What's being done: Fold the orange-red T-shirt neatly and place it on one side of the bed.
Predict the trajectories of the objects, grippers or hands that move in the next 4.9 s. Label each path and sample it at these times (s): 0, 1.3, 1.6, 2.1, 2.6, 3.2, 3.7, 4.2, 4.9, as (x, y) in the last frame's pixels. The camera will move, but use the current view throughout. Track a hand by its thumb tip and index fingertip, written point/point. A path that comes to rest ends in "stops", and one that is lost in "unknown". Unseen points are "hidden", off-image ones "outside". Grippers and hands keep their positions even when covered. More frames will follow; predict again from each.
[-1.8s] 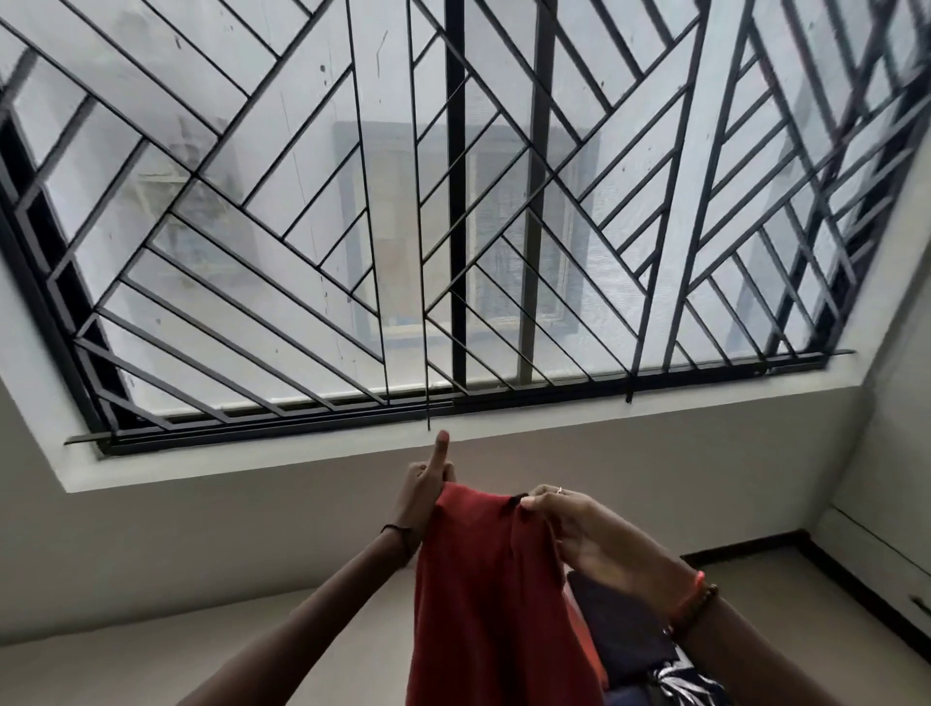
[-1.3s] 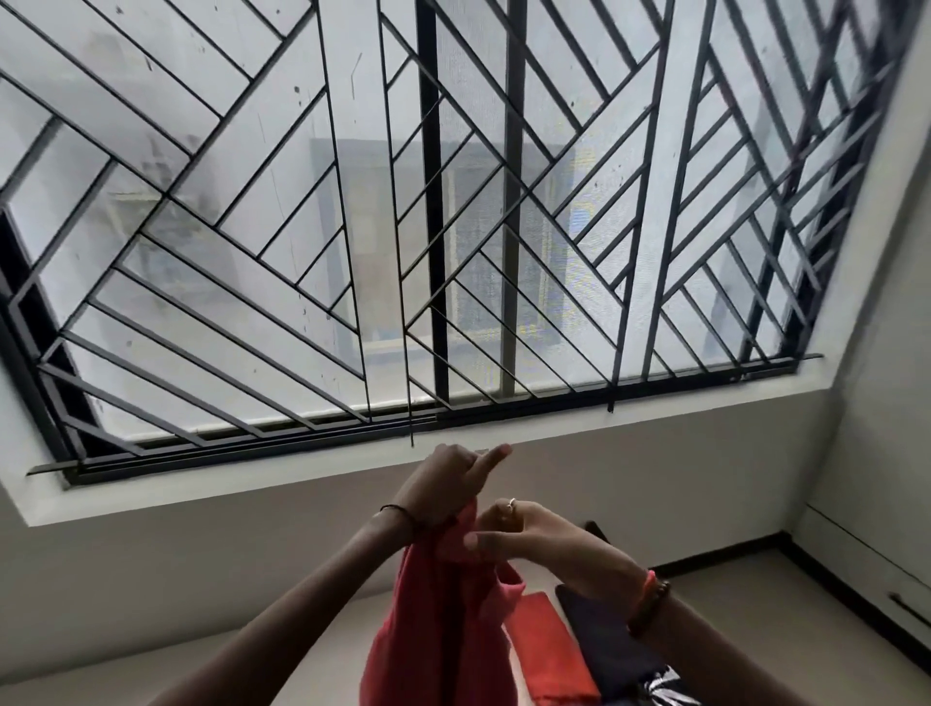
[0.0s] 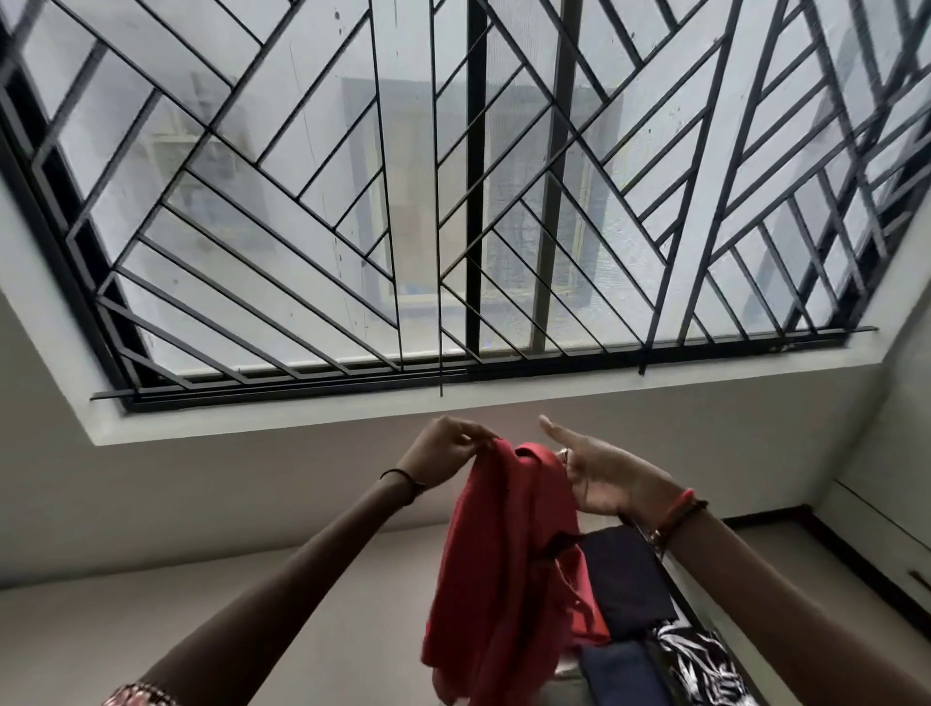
red polo T-shirt: (505, 575) (477, 517) (486, 517) (547, 574) (512, 575) (500, 569) (515, 571) (508, 571) (492, 565)
left hand: (477, 445)/(496, 440) (516, 380)/(526, 369) (492, 363)/(495, 356) (525, 432)/(521, 423) (533, 420)/(535, 424) (501, 418)/(498, 417) (503, 421)/(500, 421) (509, 429)/(508, 428) (509, 423)/(501, 423)
right hand: (534, 419)/(537, 462) (534, 466)/(544, 436) (548, 435)/(550, 431) (532, 414)/(523, 415) (545, 416)/(531, 416) (521, 487)/(519, 485) (523, 421)/(516, 407) (511, 428)/(504, 413) (515, 426)/(504, 414)

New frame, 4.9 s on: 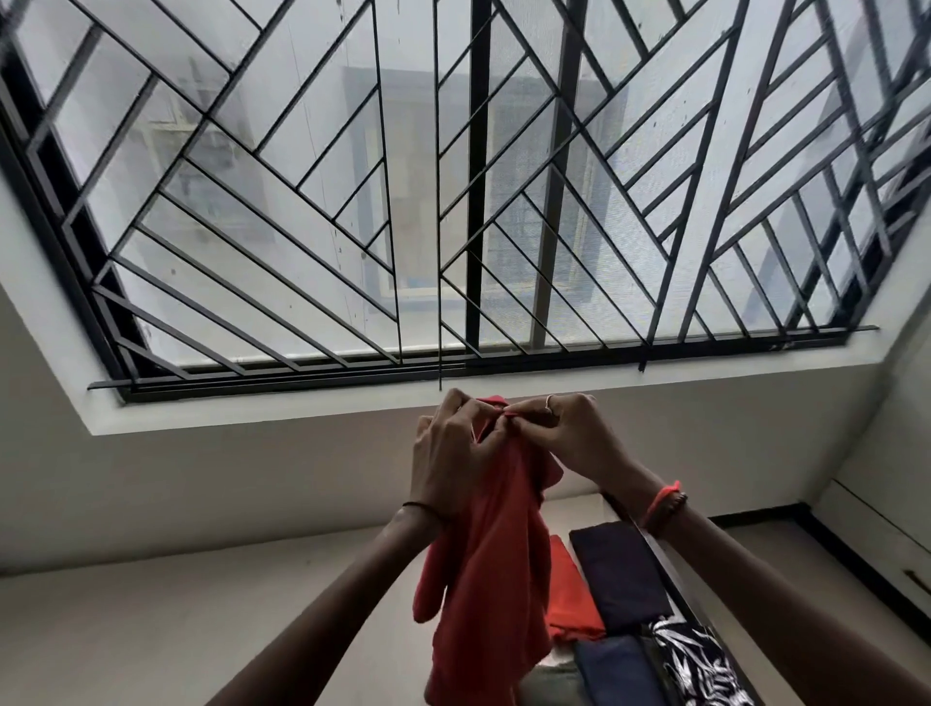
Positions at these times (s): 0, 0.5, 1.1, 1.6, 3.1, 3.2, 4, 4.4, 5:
red polo T-shirt: (489, 560) (507, 560) (498, 565) (490, 570) (477, 583) (477, 586) (498, 572) (508, 588) (511, 567)
left hand: (507, 418)/(500, 418) (510, 419)/(510, 418) (498, 433)/(500, 431) (499, 427)/(495, 429) (489, 443)/(483, 442) (491, 449)/(487, 448) (495, 404)/(521, 452) (518, 461)/(526, 467) (484, 399)/(482, 406)
right hand: (514, 421)/(503, 408) (525, 412)/(517, 416) (517, 427)/(503, 430) (508, 421)/(492, 427) (492, 443)/(481, 442) (493, 448)/(486, 444) (525, 448)/(508, 447) (557, 468)/(532, 462) (567, 474)/(551, 469)

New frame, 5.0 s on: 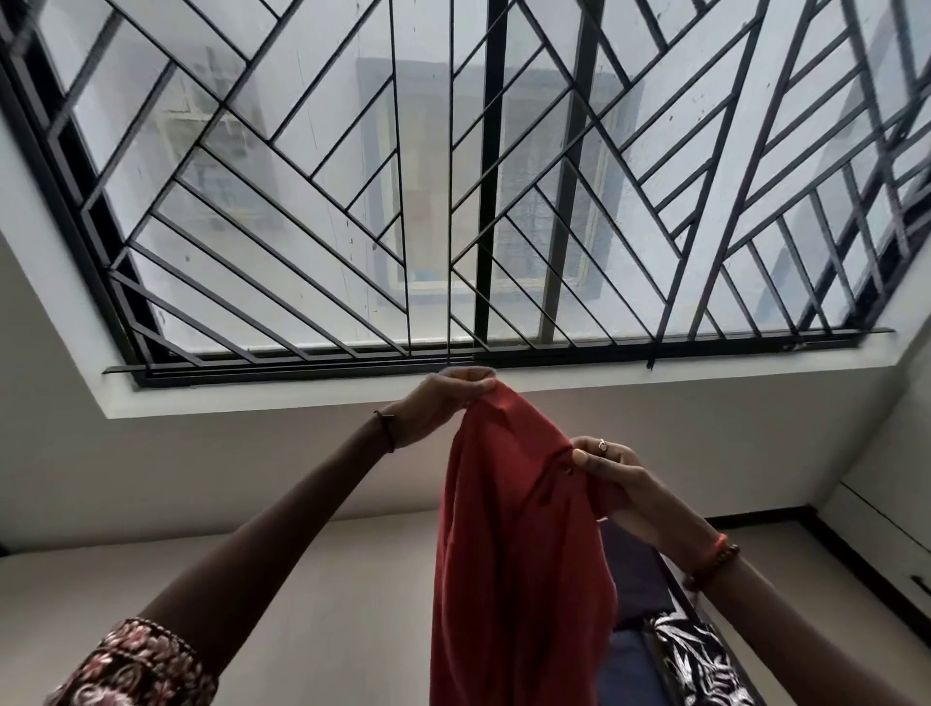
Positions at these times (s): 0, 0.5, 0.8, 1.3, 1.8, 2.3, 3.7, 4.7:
red polo T-shirt: (519, 553) (467, 560) (471, 575) (509, 569) (481, 510) (485, 505) (503, 485) (499, 536)
left hand: (496, 389)/(493, 396) (529, 395)/(526, 409) (499, 401)/(502, 396) (484, 451)/(484, 455) (543, 378)/(528, 393) (514, 345)/(479, 348) (460, 331)/(456, 333) (517, 410)/(521, 402)
right hand: (576, 464)/(560, 459) (517, 403)/(499, 412) (506, 432)/(490, 428) (511, 423)/(503, 416) (543, 375)/(539, 358) (563, 481)/(551, 403) (562, 351)/(575, 318) (505, 372)/(504, 366)

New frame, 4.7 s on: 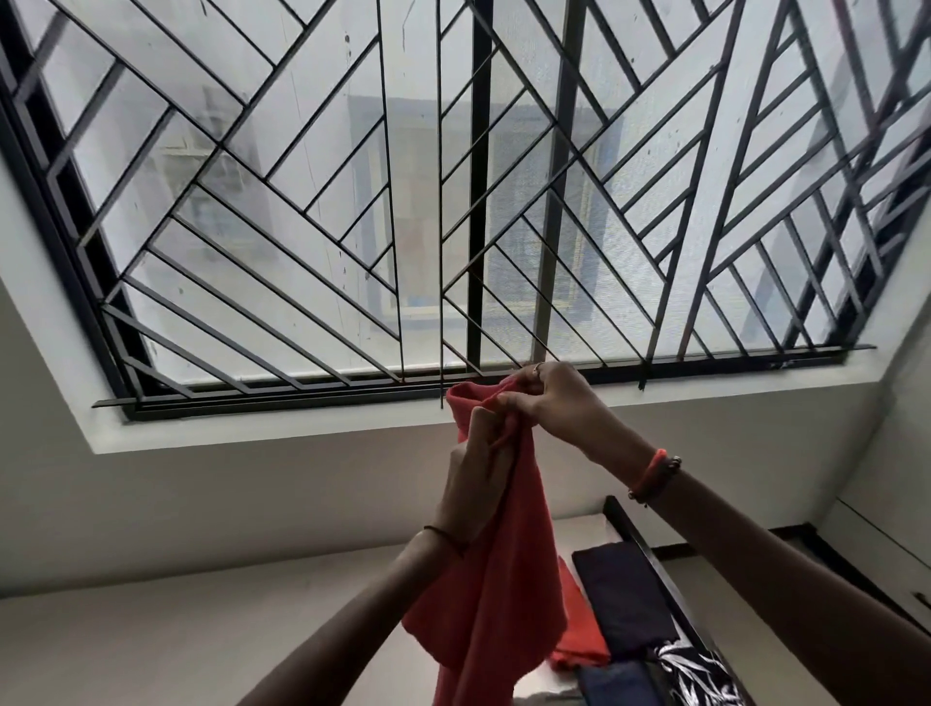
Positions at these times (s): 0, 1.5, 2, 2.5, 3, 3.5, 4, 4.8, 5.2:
red polo T-shirt: (495, 568) (485, 421) (480, 408) (469, 431) (478, 392) (450, 423) (406, 429) (437, 474) (435, 523)
left hand: (509, 438)/(512, 431) (496, 277)/(464, 280) (490, 251)/(450, 254) (474, 256)/(450, 265) (476, 233)/(451, 245) (448, 238)/(422, 251) (381, 255)/(356, 255) (352, 376)/(361, 358) (372, 377)/(371, 385)
right hand: (496, 400)/(495, 395) (591, 466)/(592, 464) (533, 449)/(535, 450) (590, 458)/(577, 432) (494, 465)/(540, 479) (481, 472)/(497, 478) (484, 456)/(495, 474) (576, 418)/(564, 412) (556, 437)/(545, 434)

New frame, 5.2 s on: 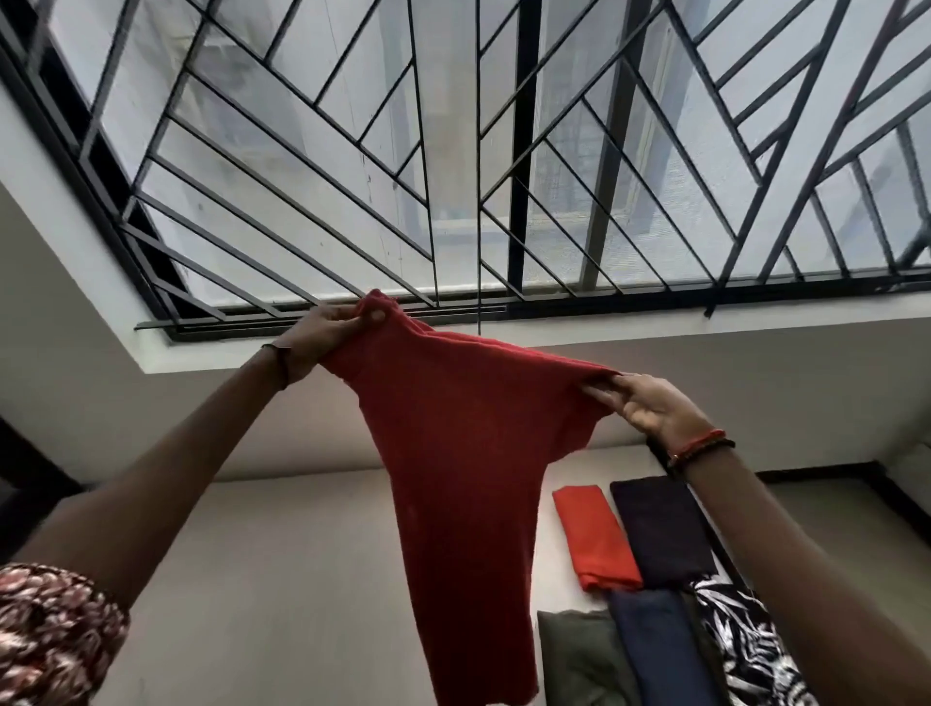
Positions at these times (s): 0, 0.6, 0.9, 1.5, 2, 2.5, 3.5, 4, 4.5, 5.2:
red polo T-shirt: (465, 473) (485, 396) (453, 530) (438, 655) (434, 612) (436, 599) (436, 616) (443, 665) (455, 637) (457, 636)
left hand: (390, 313)/(392, 321) (371, 367)/(383, 351) (356, 550)/(360, 539) outside outside outside outside outside outside outside
right hand: (609, 380)/(595, 377) (596, 388)/(593, 383) (556, 577)/(547, 571) outside (459, 597)/(456, 598) (418, 579)/(417, 579) outside outside (429, 693)/(435, 697) outside/(439, 684)

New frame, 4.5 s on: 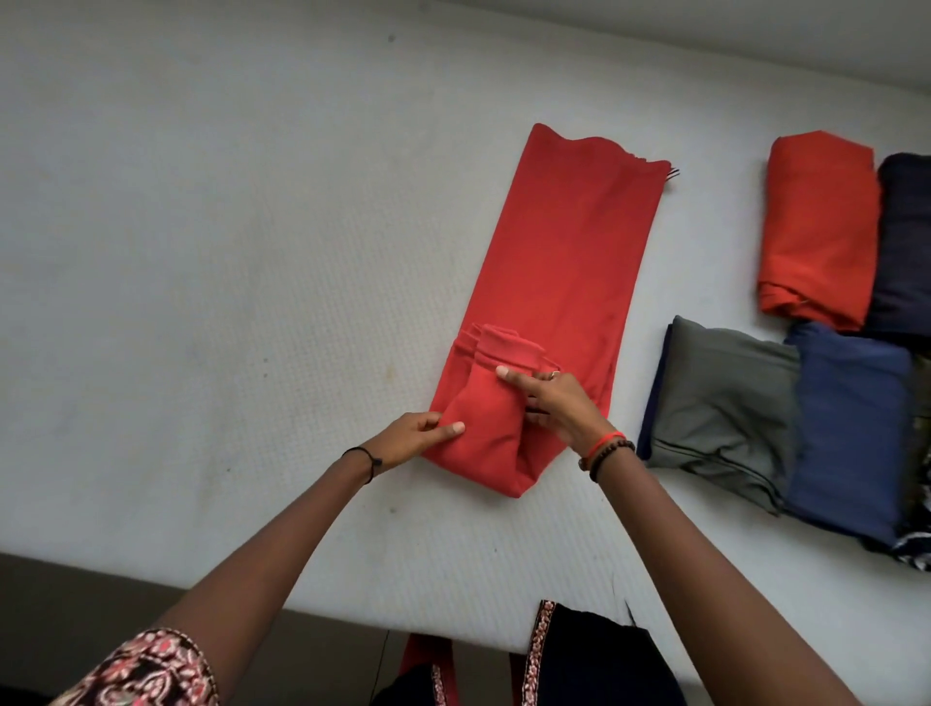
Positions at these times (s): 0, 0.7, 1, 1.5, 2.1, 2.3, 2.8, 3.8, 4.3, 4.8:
red polo T-shirt: (550, 313) (554, 312) (550, 310) (550, 321) (551, 327) (552, 325) (550, 323) (550, 312) (545, 341) (555, 363)
left hand: (466, 428)/(467, 439) (421, 476)/(462, 432) (448, 444)/(484, 409) (487, 459)/(507, 411) (541, 300)/(525, 304) (528, 322)/(510, 349) (500, 315)/(485, 359) (476, 374)/(514, 341) (457, 407)/(512, 362) (497, 322)/(486, 321)
right hand: (495, 372)/(500, 377) (528, 422)/(514, 367) (548, 419)/(510, 352) (517, 406)/(518, 365) (573, 373)/(567, 387) (581, 357)/(560, 374) (565, 361)/(558, 375) (557, 418)/(555, 358) (570, 458)/(558, 393) (613, 368)/(588, 351)

